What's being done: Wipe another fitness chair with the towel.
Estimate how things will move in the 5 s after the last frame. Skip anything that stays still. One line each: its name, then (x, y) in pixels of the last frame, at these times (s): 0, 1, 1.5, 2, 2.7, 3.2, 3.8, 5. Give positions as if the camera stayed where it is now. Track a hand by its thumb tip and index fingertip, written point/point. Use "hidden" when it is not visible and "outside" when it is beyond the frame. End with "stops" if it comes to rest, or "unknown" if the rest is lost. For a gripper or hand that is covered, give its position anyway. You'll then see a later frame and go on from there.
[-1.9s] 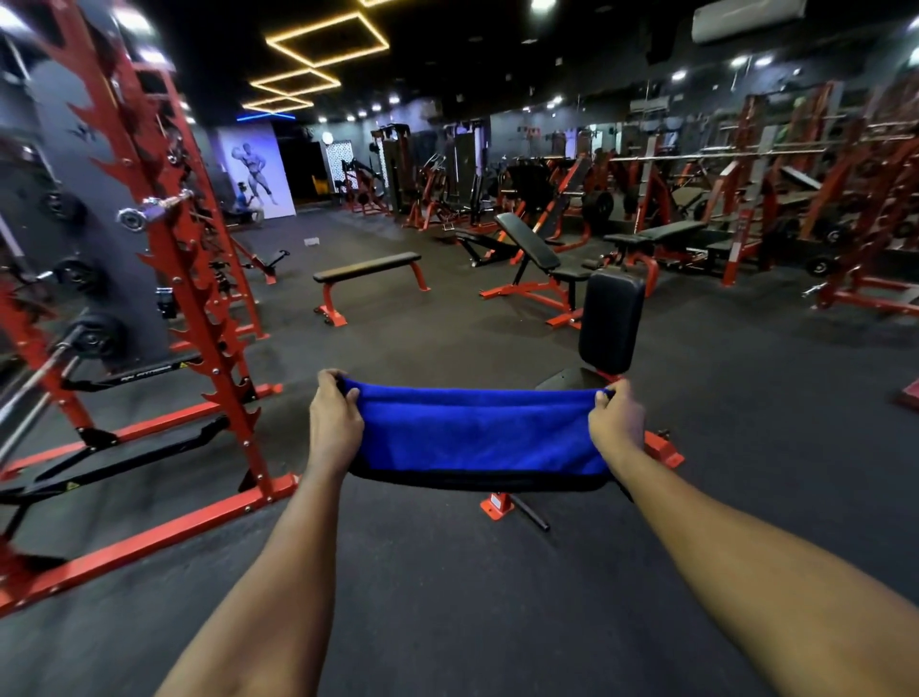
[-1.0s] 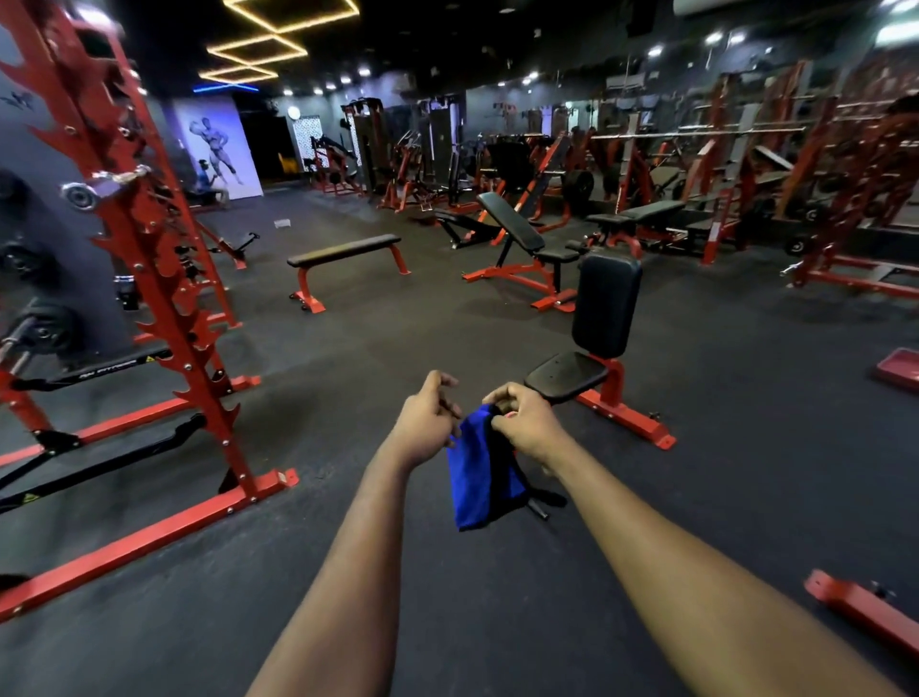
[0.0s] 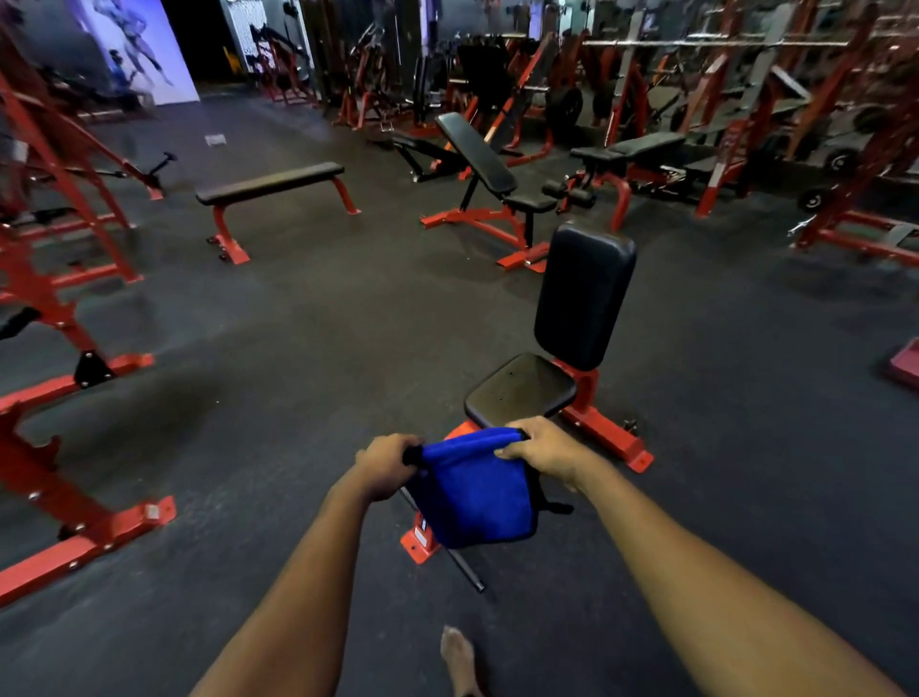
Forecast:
blue and black microfiber towel: (477, 487) (507, 415) (510, 423) (511, 425) (498, 417) (498, 415) (486, 395) (499, 404)
left hand: (421, 472)/(420, 457) (465, 427)/(460, 425) (445, 429)/(441, 438) stops
right hand: (503, 459)/(501, 457) (486, 424)/(481, 404) (483, 428)/(479, 404) (486, 426)/(481, 406) (474, 416)/(464, 403) (476, 413)/(464, 405) (467, 392)/(461, 390) (481, 402)/(470, 395)

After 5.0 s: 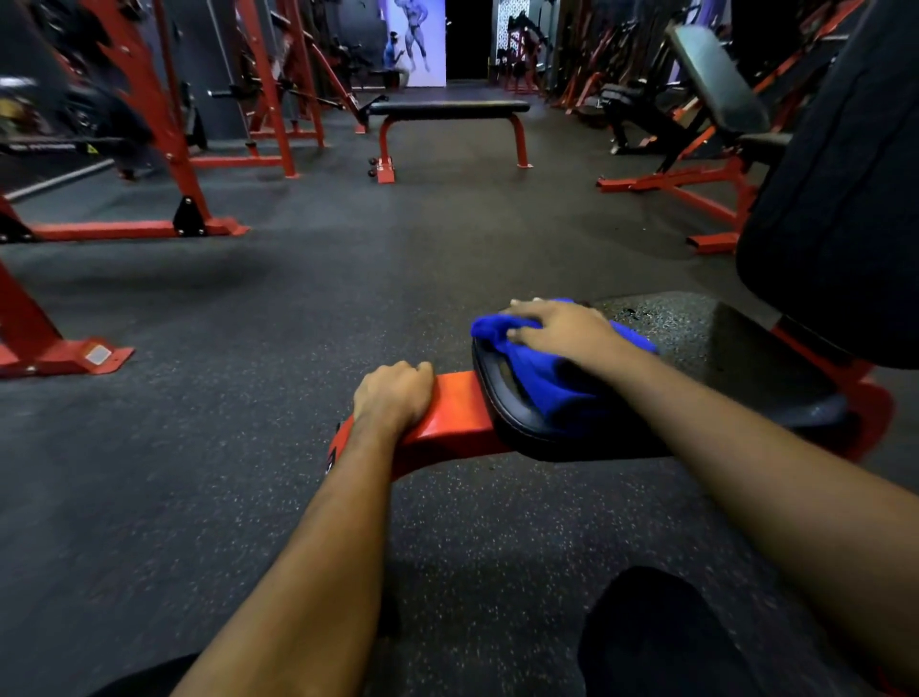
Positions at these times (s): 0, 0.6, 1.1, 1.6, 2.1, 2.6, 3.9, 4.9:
blue and black microfiber towel: (560, 362) (525, 345) (542, 348) (581, 334) (589, 332) (605, 326) (610, 357) (654, 395)
left hand: (417, 363)/(411, 383) (415, 364)/(408, 382) (415, 365)/(407, 386) (414, 364)/(405, 383) (417, 363)/(409, 387) (407, 369)/(410, 391) (523, 285)/(507, 306) (521, 287)/(507, 309)
right hand: (509, 333)/(495, 310) (478, 326)/(465, 317) (491, 313)/(486, 305) (522, 304)/(531, 302) (544, 303)/(544, 300) (558, 298)/(557, 302) (564, 313)/(578, 286) (586, 345)/(647, 318)

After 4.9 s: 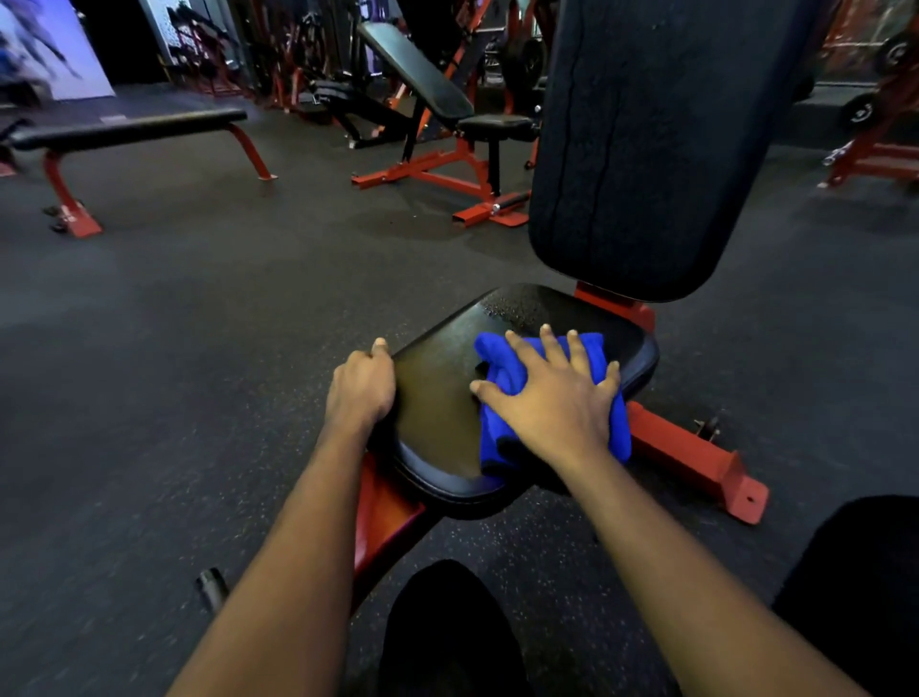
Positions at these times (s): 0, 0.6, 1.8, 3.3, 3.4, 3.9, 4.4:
blue and black microfiber towel: (550, 400) (578, 377) (608, 344) (525, 302) (515, 306) (505, 325) (508, 307)
left hand: (378, 341)/(367, 365) (377, 345)/(367, 366) (403, 325)/(380, 345) (400, 324)/(388, 347) (400, 326)/(389, 348) (396, 326)/(389, 349) (393, 323)/(382, 343)
right hand: (477, 380)/(511, 331) (533, 341)/(545, 310) (567, 322)/(581, 292) (487, 285)/(485, 275) (484, 301)/(474, 284) (474, 333)/(456, 311) (477, 300)/(461, 289)

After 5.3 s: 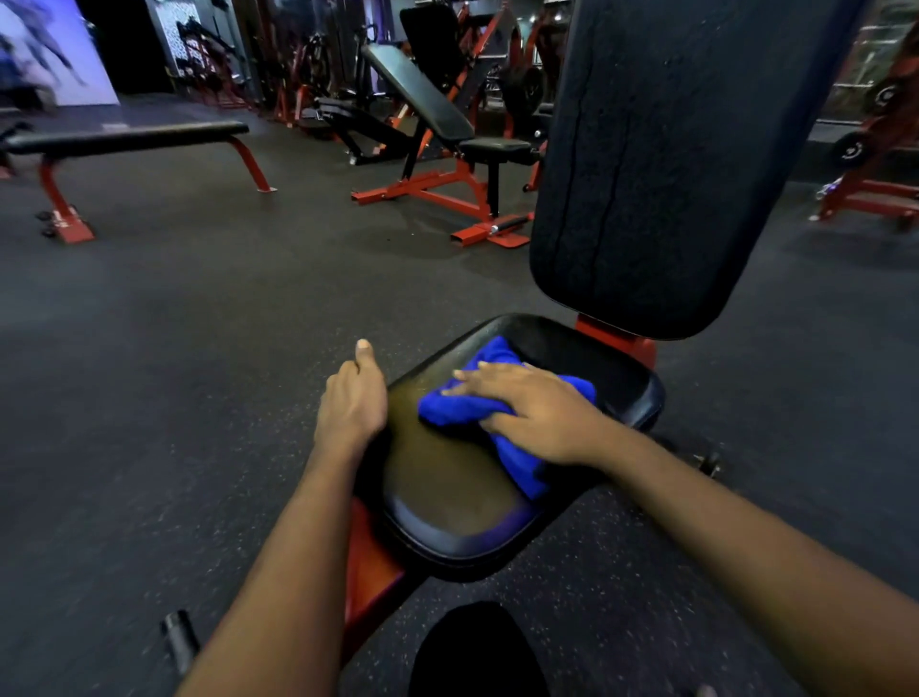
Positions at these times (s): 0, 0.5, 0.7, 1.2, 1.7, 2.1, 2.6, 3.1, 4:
blue and black microfiber towel: (508, 411) (494, 370) (505, 440) (450, 398) (494, 446) (476, 428) (425, 428) (558, 349) (526, 497)
left hand: (360, 345)/(355, 363) (338, 373)/(384, 405) (320, 384)/(376, 416) (306, 456)/(318, 493) (307, 458)/(326, 493) (306, 454)/(333, 494) (304, 446)/(342, 496) (302, 390)/(348, 417) (384, 354)/(365, 378)
right hand: (482, 424)/(450, 390) (463, 368)/(442, 340) (481, 450)/(435, 410) (416, 405)/(388, 372) (440, 452)/(450, 404) (499, 374)/(501, 344) (338, 427)/(360, 379) (521, 341)/(522, 313) (486, 486)/(560, 446)

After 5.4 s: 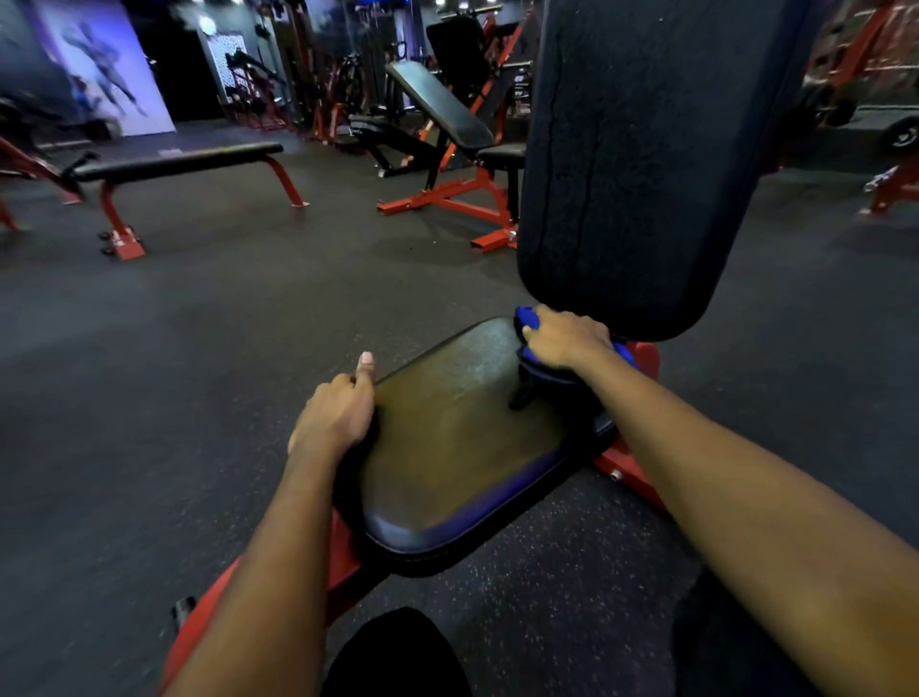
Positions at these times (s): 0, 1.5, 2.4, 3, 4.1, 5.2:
blue and black microfiber towel: (569, 358) (489, 343) (379, 411) (375, 461) (512, 391) (465, 400)
left hand: (365, 354)/(352, 379) (308, 350)/(329, 392) (235, 504)/(241, 518) (232, 515)/(243, 519) (233, 512)/(244, 521) (327, 366)/(324, 391)
right hand: (528, 329)/(539, 319) (436, 329)/(446, 326) (308, 412)/(312, 414) (303, 502)/(285, 474) (459, 379)/(471, 352) (406, 412)/(389, 381)

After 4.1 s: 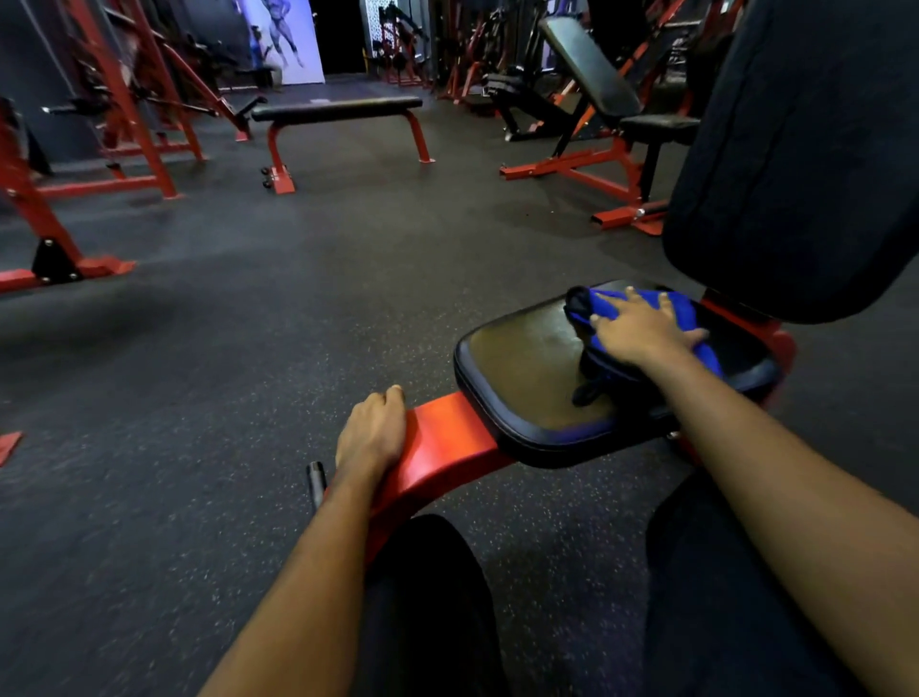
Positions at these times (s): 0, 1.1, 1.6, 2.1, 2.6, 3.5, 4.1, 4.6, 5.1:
blue and black microfiber towel: (639, 342) (594, 340) (705, 278) (769, 190) outside outside outside outside outside
left hand: (389, 387)/(389, 401) (486, 283)/(471, 309) (682, 206)/(658, 235) (739, 145)/(793, 109) outside outside outside outside outside
right hand: (592, 320)/(604, 301) (540, 338)/(527, 311) (674, 278)/(713, 234) outside outside outside outside outside outside

